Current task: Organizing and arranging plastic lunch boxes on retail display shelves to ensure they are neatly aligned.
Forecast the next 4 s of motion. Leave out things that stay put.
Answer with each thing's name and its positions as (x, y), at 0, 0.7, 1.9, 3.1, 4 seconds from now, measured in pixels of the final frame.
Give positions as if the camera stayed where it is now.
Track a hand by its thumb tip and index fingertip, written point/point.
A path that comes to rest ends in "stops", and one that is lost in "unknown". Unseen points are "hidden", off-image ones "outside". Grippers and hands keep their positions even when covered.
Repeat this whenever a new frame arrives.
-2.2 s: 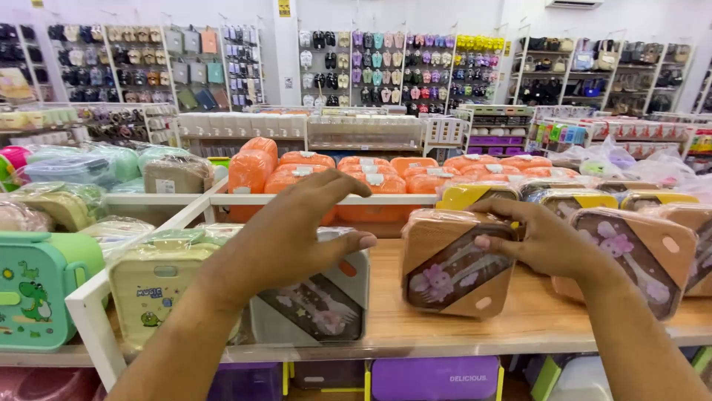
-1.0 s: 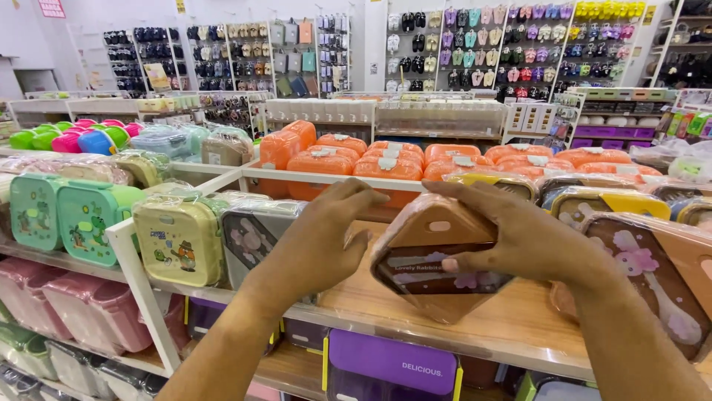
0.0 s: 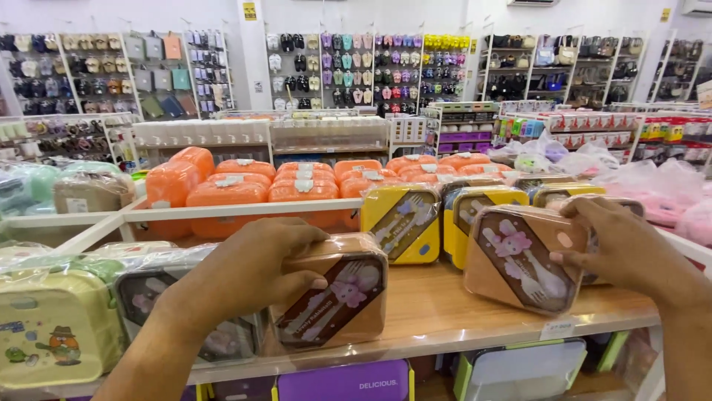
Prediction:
brown rabbit lunch box: (330, 292) (332, 291) (331, 292) (335, 294) (313, 279)
brown rabbit lunch box: (525, 260) (464, 249) (320, 217) hidden hidden
brown rabbit lunch box: (617, 212) (617, 212) (617, 212) (593, 240) (508, 286)
left hand: (321, 282)/(326, 246) (324, 280)/(326, 241) (319, 279)/(325, 233) (331, 289)/(332, 236) (461, 280)/(462, 228)
right hand: (553, 258)/(565, 223) (459, 224)/(485, 206) (326, 228)/(321, 213) (620, 254)/(594, 192) (466, 283)/(455, 234)

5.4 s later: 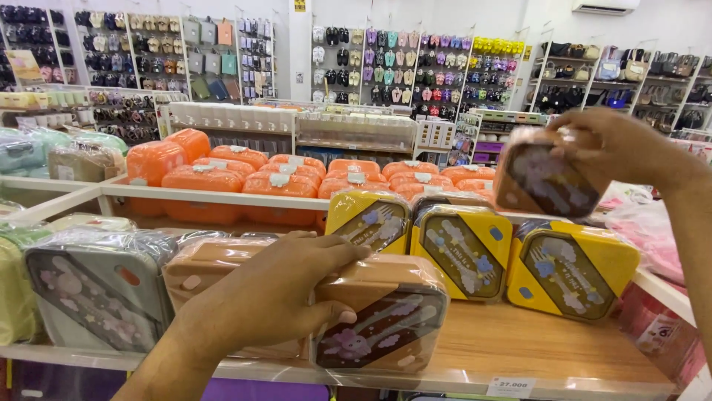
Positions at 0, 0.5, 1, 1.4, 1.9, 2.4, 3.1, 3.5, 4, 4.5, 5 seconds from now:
brown rabbit lunch box: (222, 284) (222, 284) (222, 284) (222, 284) (222, 284) (222, 284) (222, 284) (222, 284) (222, 284) (222, 284) (237, 301)
brown rabbit lunch box: (378, 315) (372, 311) (362, 310) (366, 307) (366, 309) (361, 312) (367, 307) (364, 313) (355, 309) (336, 310) (344, 307)
brown rabbit lunch box: (548, 176) (389, 220) (347, 225) (344, 224) (361, 233) (361, 233) (361, 233) (361, 233) hidden hidden hidden
yellow and blue lunch box: (368, 223) (368, 223) (368, 223) (368, 223) (368, 223) (352, 202) (500, 171) (557, 269) stops
yellow and blue lunch box: (461, 252) (461, 252) (461, 252) (461, 252) (454, 247) (430, 244) stops
left hand: (349, 317)/(369, 250) (350, 311)/(367, 254) (348, 307)/(362, 252) (364, 310)/(348, 268) (361, 316)/(353, 259) (364, 312)/(342, 270) (362, 309)/(359, 259) (363, 306)/(356, 265) (361, 298)/(350, 266) (348, 294)/(351, 240) (273, 299)/(284, 247)
right hand: (566, 152)/(549, 135) (398, 190)/(393, 173) (361, 230)/(356, 214) (362, 226)/(351, 210) (456, 220)/(460, 202) (376, 199)/(367, 178) (537, 137)/(543, 150) (595, 228)/(619, 213) (353, 263)/(330, 253) (357, 258)/(346, 244) (378, 289)/(351, 246)

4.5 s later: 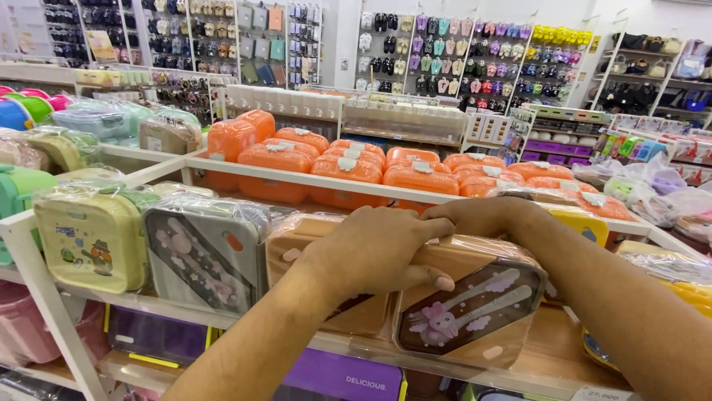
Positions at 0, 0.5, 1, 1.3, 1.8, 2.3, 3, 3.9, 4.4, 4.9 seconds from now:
brown rabbit lunch box: (311, 267) (330, 282) (332, 279) (337, 283) stops
brown rabbit lunch box: (467, 303) (468, 301) (466, 296) (466, 298) (470, 296) (469, 297) (498, 303) (484, 304) (474, 302) (470, 303)
left hand: (446, 288)/(444, 233) (374, 284)/(378, 234) (380, 277)/(384, 234) (445, 290)/(443, 236) (434, 282)/(451, 221) (435, 286)/(441, 234) (437, 289)/(437, 256) (445, 300)/(444, 239) (438, 284)/(437, 234) (436, 275)/(440, 229)
right hand: (436, 251)/(421, 236) (478, 285)/(442, 239) (467, 274)/(439, 240) (472, 268)/(442, 236) (437, 257)/(422, 242) (489, 194)/(468, 232) (461, 303)/(428, 254) (485, 206)/(455, 209) (470, 285)/(442, 264) (444, 255)/(423, 243)

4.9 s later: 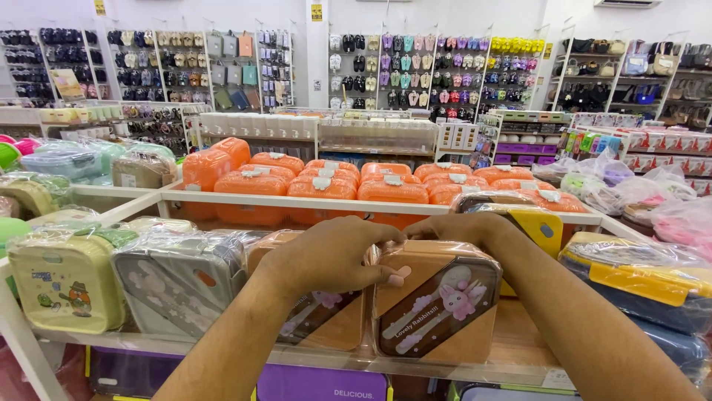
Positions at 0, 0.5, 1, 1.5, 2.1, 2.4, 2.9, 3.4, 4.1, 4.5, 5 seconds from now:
yellow and blue lunch box: (639, 276) (639, 276) (639, 276) (639, 276) (639, 276) (639, 276) (639, 276) (692, 284) (678, 261) (697, 234) (598, 295)
grey rabbit lunch box: (176, 287) (176, 287) (176, 287) (176, 287) (186, 296) (197, 292) (193, 280) stops
left hand: (402, 280)/(405, 238) (404, 288)/(405, 238) (404, 285)/(399, 229) (224, 254)/(216, 212) (235, 246)/(235, 230) (233, 247)/(224, 199) (544, 392)/(511, 366) (673, 282)/(591, 254) (644, 290)/(611, 254) (646, 268)/(609, 226) (580, 261)/(571, 226)
right hand: (415, 261)/(395, 252) (468, 188)/(449, 180) (664, 235)/(650, 214) (481, 264)/(475, 238) (395, 277)/(395, 242) (419, 260)/(414, 221) (648, 309)/(652, 250) outside (652, 368)/(694, 317) outside (605, 302)/(600, 241)

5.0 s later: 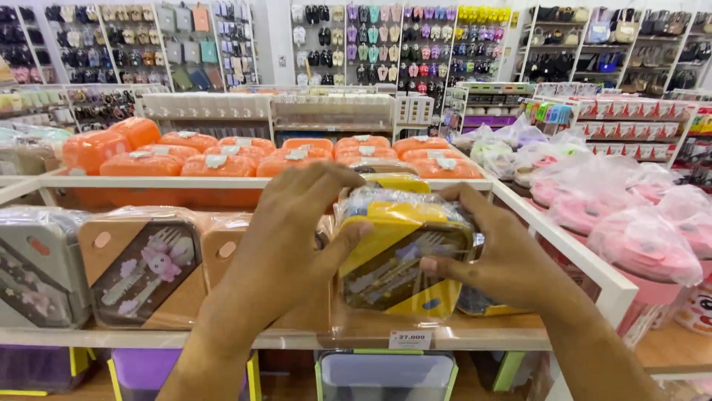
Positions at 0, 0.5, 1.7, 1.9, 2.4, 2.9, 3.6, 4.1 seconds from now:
brown rabbit lunch box: (378, 167) (378, 167) (378, 167) (378, 167) (377, 185) (379, 189) (461, 108) (556, 186)
yellow and blue lunch box: (403, 258) (398, 276) (401, 278) (401, 278) (401, 275) (399, 274) (397, 268) (403, 287)
left hand: (368, 226)/(363, 190) (390, 253)/(389, 213) (386, 263)/(393, 209) (385, 261)/(390, 211) (388, 250)/(388, 212) (385, 248)/(386, 215) (380, 254)/(392, 199) (533, 202)/(488, 126)
right hand: (421, 265)/(430, 205) (433, 251)/(420, 233) (430, 178)/(426, 173) (421, 178)/(422, 153) (392, 195)/(393, 158) (408, 170)/(423, 158) (479, 99)/(518, 58) (646, 165)/(694, 158)

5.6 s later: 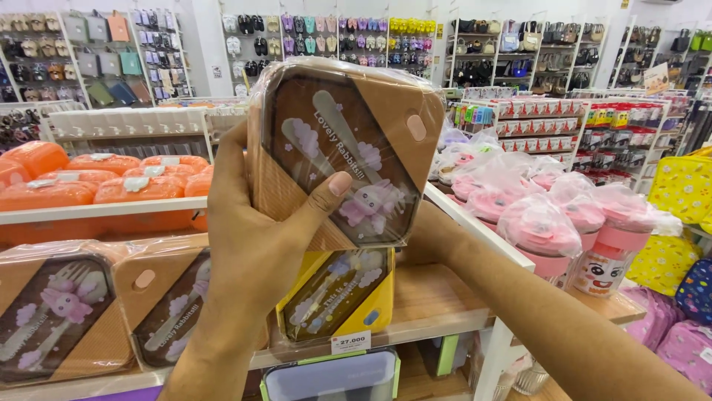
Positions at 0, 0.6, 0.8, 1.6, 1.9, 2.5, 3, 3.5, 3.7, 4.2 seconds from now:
brown rabbit lunch box: hidden hidden hidden (236, 138) hidden (395, 125) (479, 200) (475, 250) (465, 258) (482, 253)
yellow and blue lunch box: (336, 295) (336, 295) (336, 295) (336, 295) (336, 295) (336, 295) (343, 280) (336, 282) stops
yellow and blue lunch box: hidden hidden (418, 206) (420, 221) (424, 246) (425, 251) hidden hidden hidden hidden
left hand: (345, 176)/(284, 125) (319, 178)/(256, 136) (299, 174)/(231, 128) (303, 175)/(243, 137) (307, 180)/(248, 140) (343, 153)/(339, 133) (385, 219)/(370, 202) (343, 246)/(364, 222) (337, 247)/(364, 226) (347, 242)/(365, 222)
right hand: (378, 225)/(346, 204) (390, 217)/(367, 205) (396, 191)/(391, 145) (357, 191)/(349, 184) (384, 209)/(381, 210) (444, 158)/(436, 64) (484, 224)/(464, 157) (459, 249)/(438, 210) (454, 260)/(439, 230) (454, 249)/(428, 213)

